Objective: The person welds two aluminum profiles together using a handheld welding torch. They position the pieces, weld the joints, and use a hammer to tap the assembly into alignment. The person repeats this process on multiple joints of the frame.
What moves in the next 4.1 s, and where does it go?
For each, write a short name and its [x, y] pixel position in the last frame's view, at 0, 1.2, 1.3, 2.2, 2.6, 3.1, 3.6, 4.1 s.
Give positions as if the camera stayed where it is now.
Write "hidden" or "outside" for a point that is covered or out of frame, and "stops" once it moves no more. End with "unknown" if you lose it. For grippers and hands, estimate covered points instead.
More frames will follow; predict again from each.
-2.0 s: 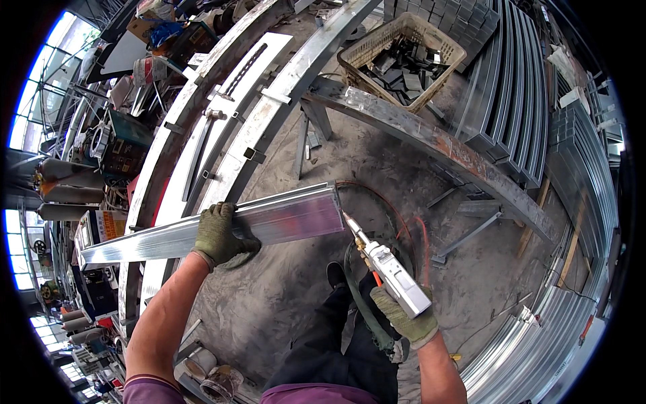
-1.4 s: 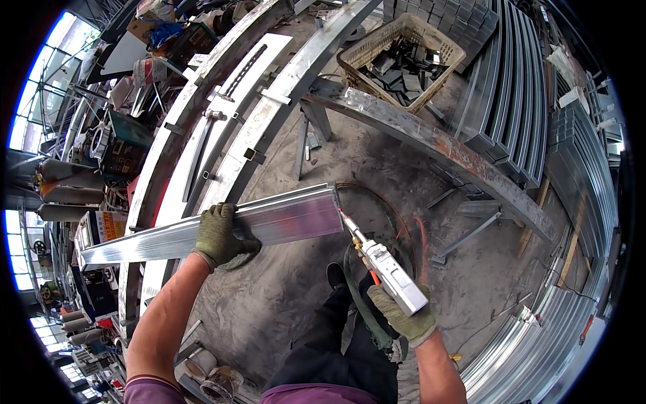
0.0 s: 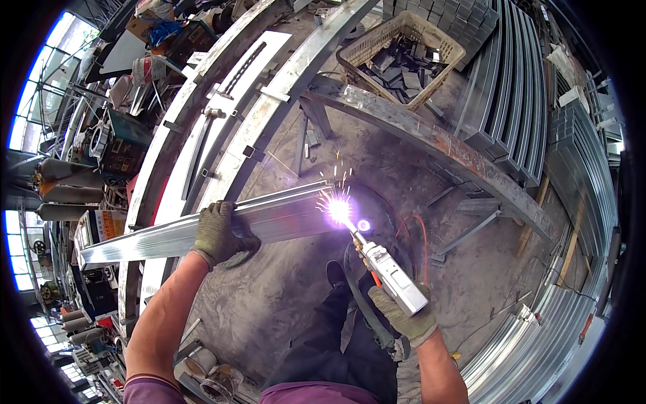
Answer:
handheld welding torch: [392, 276] [392, 281] [392, 281] [393, 287] [393, 289] [390, 293] [397, 284] [395, 281]

